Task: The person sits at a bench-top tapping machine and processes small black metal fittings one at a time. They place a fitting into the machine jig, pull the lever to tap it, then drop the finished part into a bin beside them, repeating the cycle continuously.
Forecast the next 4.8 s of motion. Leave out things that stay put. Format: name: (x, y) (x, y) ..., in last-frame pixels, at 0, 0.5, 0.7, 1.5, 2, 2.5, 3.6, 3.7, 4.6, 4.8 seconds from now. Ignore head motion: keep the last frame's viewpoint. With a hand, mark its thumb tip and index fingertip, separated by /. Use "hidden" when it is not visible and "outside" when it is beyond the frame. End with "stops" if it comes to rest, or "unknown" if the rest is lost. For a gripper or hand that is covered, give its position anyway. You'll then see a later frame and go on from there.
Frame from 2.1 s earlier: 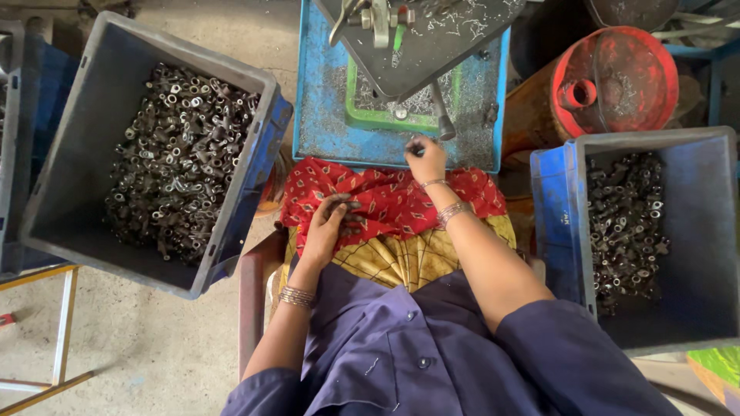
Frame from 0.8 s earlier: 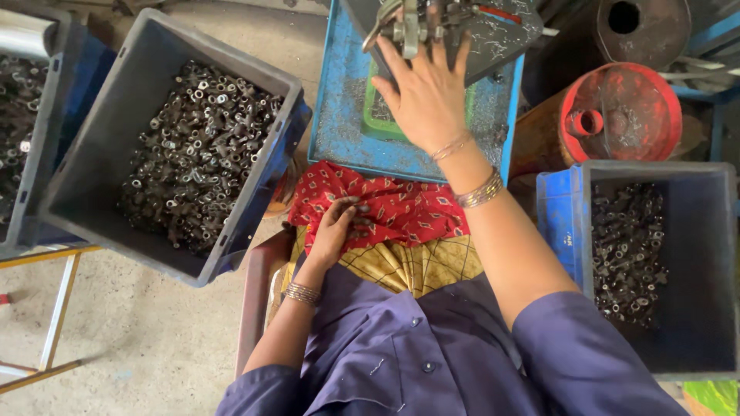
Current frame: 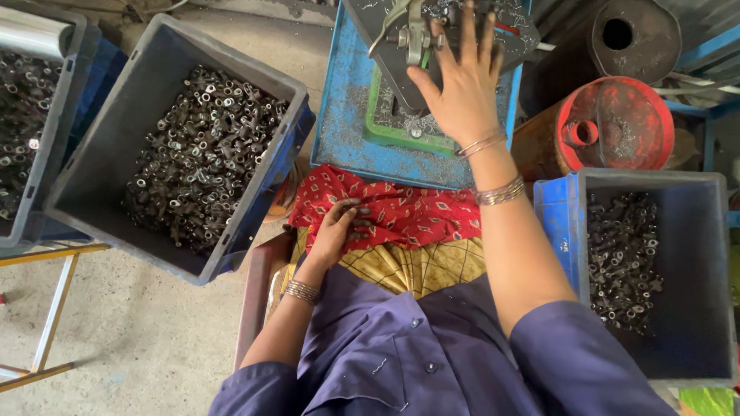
metal toggle clamp: (410, 28) (410, 28) (410, 28) (410, 28) (410, 28) (410, 28) (410, 28) (410, 28) outside (449, 22)
small black metal fitting: hidden (470, 45) (474, 40) outside outside (494, 1) outside outside outside outside
left hand: (353, 209)/(360, 202) (351, 207)/(357, 200) (350, 207)/(357, 199) (349, 206)/(356, 199) (348, 206)/(356, 198) (348, 205)/(355, 196) (348, 205)/(356, 197) (348, 205)/(357, 196) (437, 14)/outside outside
right hand: (413, 70)/(439, 22) (453, 65)/(463, 32) (444, 71)/(451, 39) outside outside outside outside outside (445, 202)/(440, 202) (449, 209)/(444, 205)

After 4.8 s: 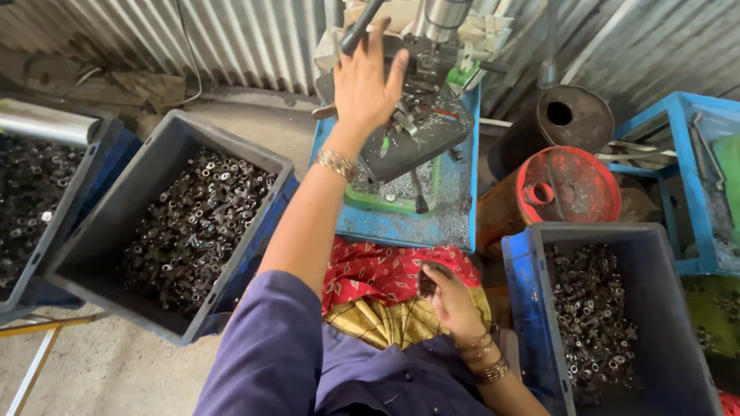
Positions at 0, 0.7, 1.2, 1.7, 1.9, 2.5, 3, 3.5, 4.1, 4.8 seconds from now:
steel machine feed lever: (549, 52) (549, 52) (549, 52) (549, 52) (549, 52) (614, 38) (571, 45) (565, 48) stops
left hand: (399, 53)/(380, 18) (390, 63)/(381, 18) (382, 45)/(365, 56) (382, 39)/(362, 66) (382, 38)/(360, 64) (384, 40)/(361, 66) (384, 40)/(363, 65) (382, 42)/(363, 59) (381, 40)/(366, 51) (378, 38)/(370, 33)
right hand: (429, 267)/(424, 264) (420, 285)/(412, 286) (580, 126)/(584, 113) unknown

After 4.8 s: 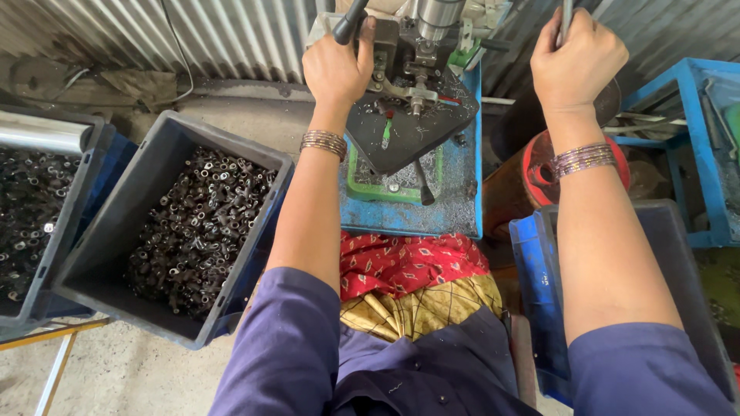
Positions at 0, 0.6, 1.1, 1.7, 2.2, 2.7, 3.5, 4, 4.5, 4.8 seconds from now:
steel machine feed lever: (565, 21) (564, 22) (561, 19) (569, 17) (631, 13) (628, 13) (630, 12) (630, 14) (626, 13) outside
metal toggle clamp: (399, 91) (399, 91) (399, 92) (391, 96) (356, 89) stops
small black metal fitting: (422, 72) (422, 72) (422, 72) (422, 72) (416, 85) (545, 175) hidden hidden hidden hidden
small black metal fitting: hidden hidden hidden hidden hidden (399, 95) (393, 108) (423, 94) (416, 80) (422, 71)
left hand: (371, 21)/(363, 16) (371, 22)/(363, 11) (369, 21)/(358, 33) (370, 50)/(335, 42) (425, 79)/(414, 68) (547, 162)/(540, 129) (425, 122)/(409, 112) (422, 88)/(422, 80) (410, 72)/(416, 73) (394, 69)/(376, 53)
right hand: (564, 21)/(567, 44) (562, 20)/(565, 37) (557, 13)/(562, 26) (556, 14)/(571, 37) outside/(627, 18) outside/(619, 15) outside/(620, 20) (613, 2)/(627, 47) (608, 7)/(625, 45) (613, 10)/(624, 48)

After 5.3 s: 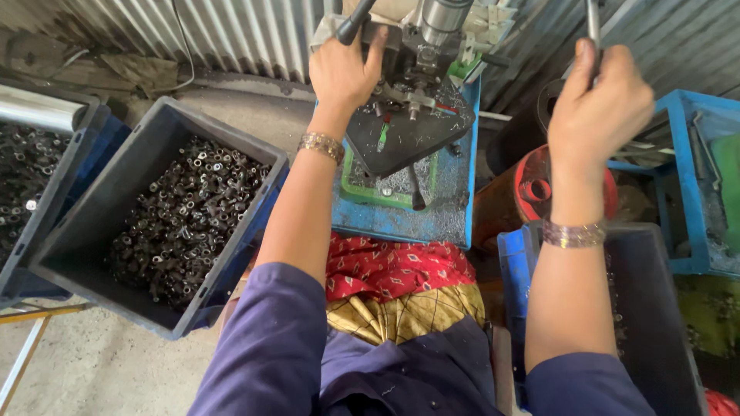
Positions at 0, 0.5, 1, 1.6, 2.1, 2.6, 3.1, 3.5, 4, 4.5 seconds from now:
steel machine feed lever: (594, 32) (574, 32) (572, 35) (569, 37) (568, 34) (566, 31) (561, 12) (586, 30) (587, 58) (590, 57)
metal toggle clamp: (397, 96) (399, 98) (399, 97) (399, 98) (399, 98) (399, 98) (401, 99) (361, 80) (358, 90) (358, 90)
small black metal fitting: (422, 80) (422, 80) (422, 80) (422, 80) (422, 80) (422, 80) (422, 80) (422, 80) (412, 79) (446, 133)
left hand: (386, 33)/(363, 21) (392, 35)/(362, 20) (389, 35)/(364, 18) (385, 34)/(364, 21) (385, 33)/(365, 21) (385, 33)/(364, 24) (385, 37)/(365, 30) (372, 76)/(340, 55) (407, 72)/(402, 64) (443, 134)/(432, 115)
right hand: (586, 50)/(594, 80) (564, 43)/(573, 67) (562, 40)/(570, 63) (559, 40)/(567, 59) (557, 38)/(566, 55) (556, 34)/(565, 53) (548, 21)/(562, 34) (576, 47)/(589, 70) (580, 43)/(588, 56) (583, 43)/(590, 56)

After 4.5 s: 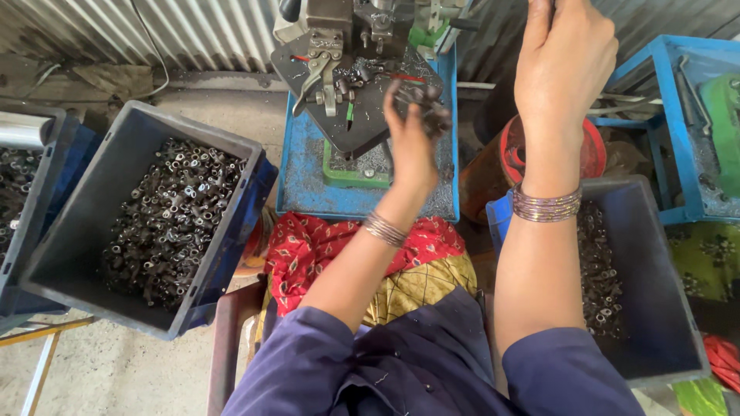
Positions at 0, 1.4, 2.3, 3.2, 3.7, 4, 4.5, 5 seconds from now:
steel machine feed lever: (553, 7) outside outside outside outside stops
metal toggle clamp: (321, 72) (321, 72) (321, 72) (368, 74) stops
small black metal fitting: hidden (404, 105) (387, 58) (392, 54) stops
left hand: (419, 107)/(407, 89) (411, 105)/(411, 107) (387, 60)/(393, 55) (348, 7)/(324, 16) (344, 7)/(326, 17) (341, 7)/(325, 11) stops
right hand: outside/(553, 5) outside/(560, 21) outside/(564, 25) (530, 4)/(542, 23) (528, 2)/(541, 18) (526, 2)/(538, 17) stops

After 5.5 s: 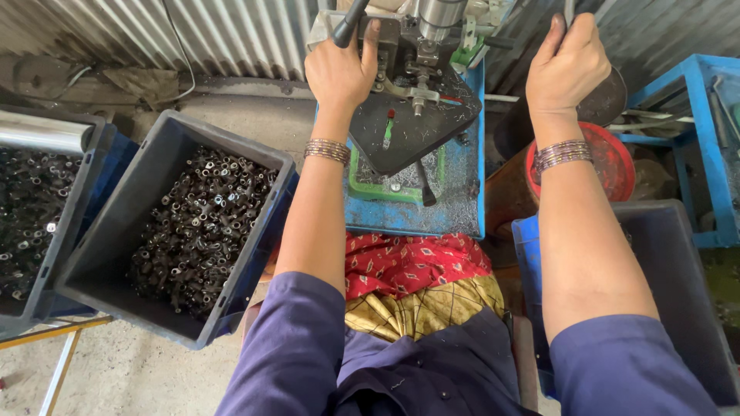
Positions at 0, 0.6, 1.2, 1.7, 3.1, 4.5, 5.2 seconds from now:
steel machine feed lever: (569, 16) outside (596, 25) hidden (601, 15) (582, 12) (578, 20)
metal toggle clamp: (400, 90) (401, 90) (355, 88) (355, 88) (355, 88) (399, 89) (400, 90)
small black metal fitting: (424, 69) (424, 69) (409, 74) (525, 174) hidden hidden hidden
small black metal fitting: hidden hidden hidden (403, 87) (403, 75) (425, 71) (425, 71)
left hand: (376, 25)/(359, 25) (379, 43)/(351, 41) (394, 66)/(413, 59) (526, 159)/(500, 124) (403, 69)/(394, 66) (381, 26)/(367, 10) (375, 25)/(367, 10)
right hand: (558, 15)/(570, 32) (549, 4)/(568, 14) (585, 21)/(596, 30) (572, 31)/(582, 51) (596, 22)/(603, 50) (573, 24)/(584, 44) (569, 22)/(579, 39)

